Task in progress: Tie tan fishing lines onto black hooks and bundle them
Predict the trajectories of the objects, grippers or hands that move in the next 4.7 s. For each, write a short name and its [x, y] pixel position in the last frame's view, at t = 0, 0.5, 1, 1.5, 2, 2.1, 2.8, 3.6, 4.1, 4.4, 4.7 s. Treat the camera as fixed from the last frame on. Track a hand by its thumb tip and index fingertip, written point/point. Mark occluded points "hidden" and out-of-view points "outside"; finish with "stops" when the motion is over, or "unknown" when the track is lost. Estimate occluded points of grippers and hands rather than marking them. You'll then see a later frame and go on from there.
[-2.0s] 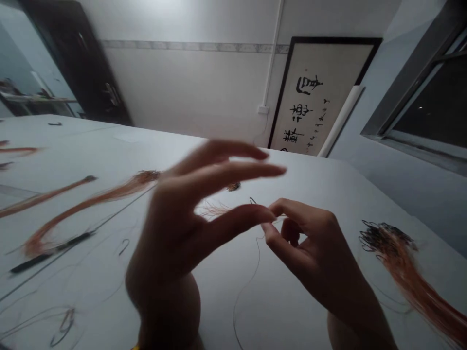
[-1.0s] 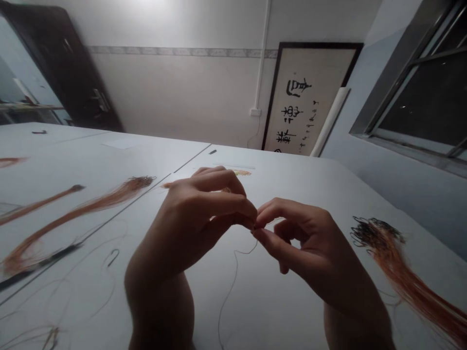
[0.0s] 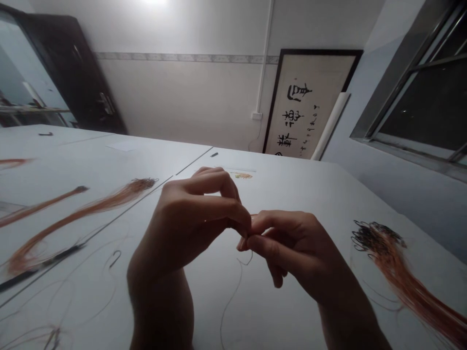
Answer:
black hook with tan fishing line: [247, 236] [243, 226] [240, 210] [249, 217] [234, 218] [234, 218] [231, 211] [243, 219] [243, 216] [241, 218] [241, 225]
left hand: [261, 223]/[249, 235] [246, 209]/[244, 220] [239, 193]/[236, 202] [250, 206]/[248, 217] [233, 200]/[233, 210] [232, 200]/[232, 210] [233, 197]/[229, 204] [245, 204]/[243, 214] [244, 205]/[245, 214] [243, 204]/[239, 215] [240, 207]/[240, 222]
right hand: [246, 242]/[244, 250] [242, 258]/[235, 255] [255, 236]/[249, 227] [245, 233]/[249, 234] [313, 172]/[312, 178] [315, 180]/[318, 185] [380, 187]/[383, 195] [246, 270]/[233, 237] [240, 226]/[235, 231] [239, 237]/[232, 236] [238, 249]/[239, 248]

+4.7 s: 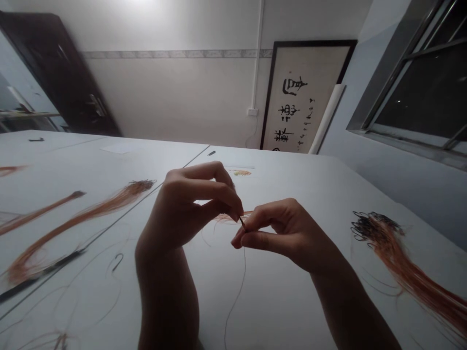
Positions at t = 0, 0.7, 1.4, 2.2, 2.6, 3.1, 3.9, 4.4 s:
black hook with tan fishing line: [242, 223] [242, 216] [249, 210] [249, 208] [251, 209] [256, 210] stops
left hand: [241, 204]/[241, 219] [243, 199]/[243, 212] [246, 189]/[246, 207] [247, 189]/[247, 205] [249, 190]/[251, 206] [251, 193]/[251, 207] [255, 198]/[255, 207] [255, 195]/[255, 208]
right hand: [240, 246]/[241, 245] [247, 242]/[237, 227] [249, 218]/[247, 222] [250, 218]/[251, 223] [252, 216]/[254, 223] [254, 219]/[252, 223] [255, 220]/[255, 227] [256, 224]/[255, 229]

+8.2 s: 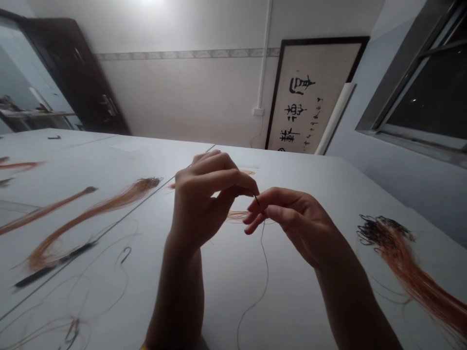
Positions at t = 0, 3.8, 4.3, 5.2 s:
left hand: [257, 183]/[256, 196] [258, 198]/[259, 200] [248, 185]/[249, 194] [252, 179]/[253, 194]

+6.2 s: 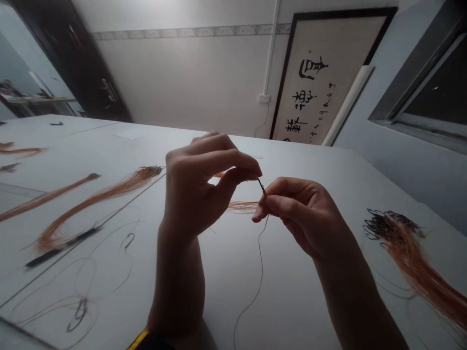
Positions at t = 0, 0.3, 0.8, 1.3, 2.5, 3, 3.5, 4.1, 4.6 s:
black hook with tan fishing line: [263, 189] [264, 190] [266, 190] [266, 191] [267, 192] [267, 192] [266, 193] [266, 193] [273, 199]
right hand: [261, 200]/[262, 204] [261, 201]/[262, 205] [264, 201]/[267, 205] [264, 203]/[268, 206] [266, 202]/[270, 209] [264, 201]/[268, 208] [265, 201]/[269, 209] [264, 199]/[268, 212] [271, 199]/[274, 197]

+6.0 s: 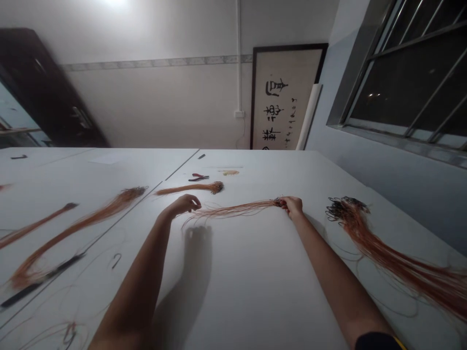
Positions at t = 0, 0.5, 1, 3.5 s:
left hand: [203, 206]/[201, 206] [226, 202]/[222, 193] [233, 222]/[231, 210] unknown
right hand: [280, 194]/[280, 195] [278, 187]/[277, 188] [260, 191]/[260, 189] [352, 197]/[351, 197]

